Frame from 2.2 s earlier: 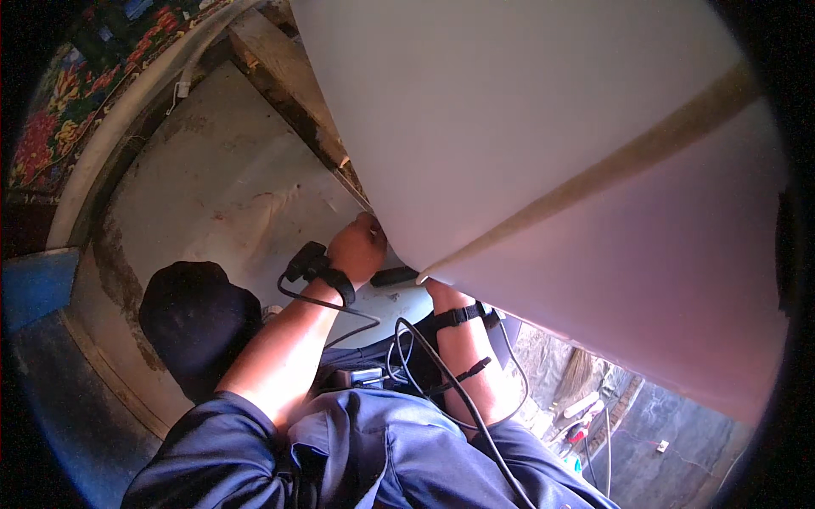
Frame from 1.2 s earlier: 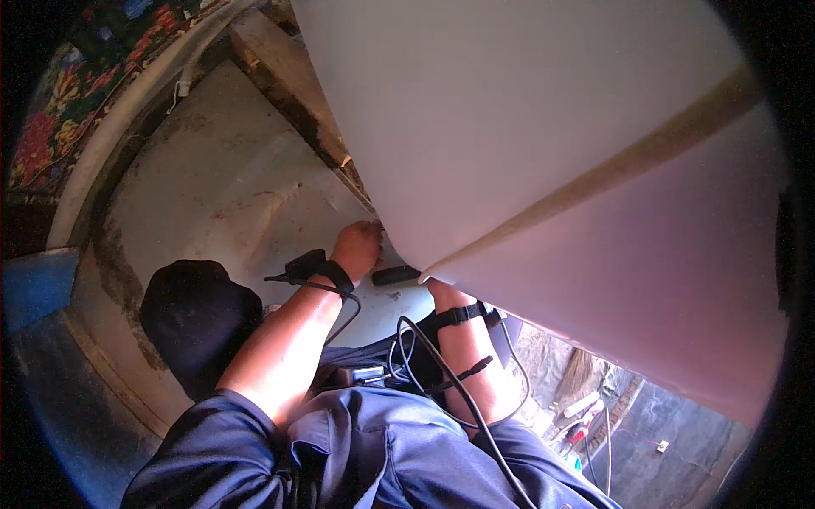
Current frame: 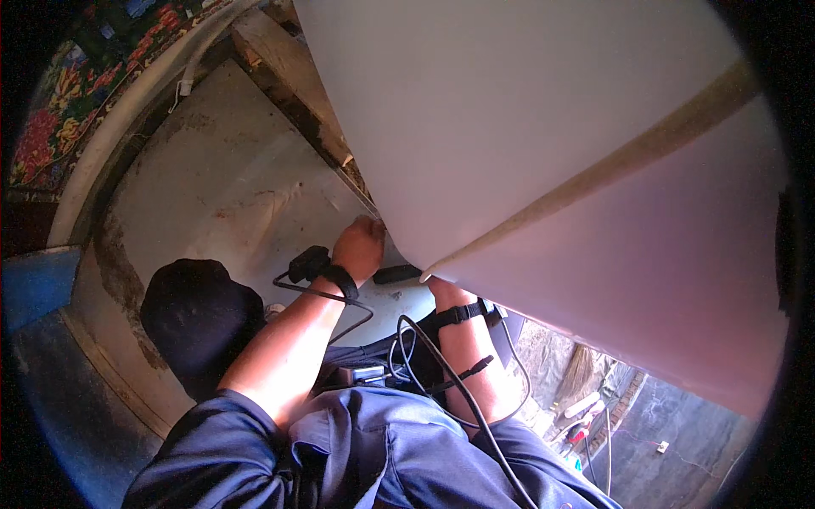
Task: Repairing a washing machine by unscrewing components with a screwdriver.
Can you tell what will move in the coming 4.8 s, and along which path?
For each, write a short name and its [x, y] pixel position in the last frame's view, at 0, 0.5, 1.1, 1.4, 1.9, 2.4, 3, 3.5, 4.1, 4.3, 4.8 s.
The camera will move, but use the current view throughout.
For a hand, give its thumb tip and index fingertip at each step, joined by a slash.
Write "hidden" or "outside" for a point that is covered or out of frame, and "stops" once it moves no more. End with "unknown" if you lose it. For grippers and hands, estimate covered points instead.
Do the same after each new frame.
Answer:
left hand: [383, 233]/[376, 233] [381, 225]/[375, 226] [384, 230]/[378, 224] [384, 229]/[380, 223] [379, 233]/[373, 228] [383, 231]/[377, 225] [386, 232]/[382, 229] [388, 241]/[386, 248] [379, 228]/[374, 227] [389, 226]/[391, 236] [385, 256]/[392, 235]

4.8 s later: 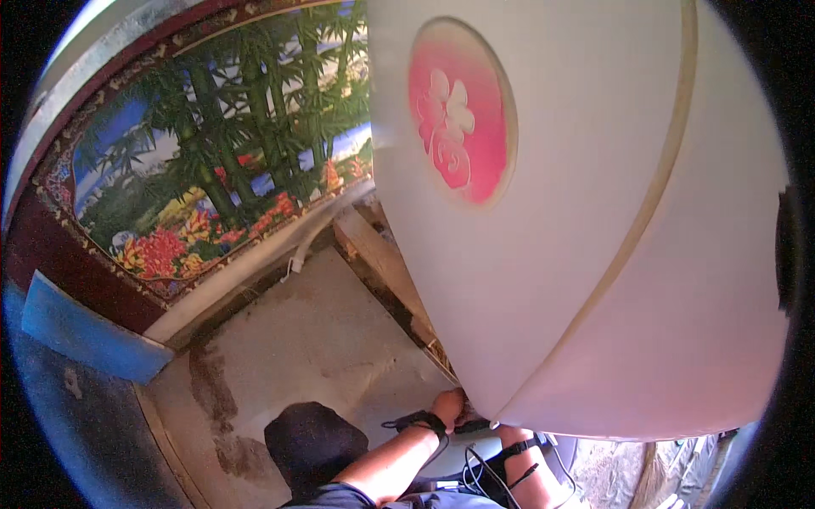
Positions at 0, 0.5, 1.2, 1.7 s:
left hand: [461, 413]/[468, 396] [463, 398]/[460, 394] [464, 394]/[462, 390] [439, 396]/[438, 397]

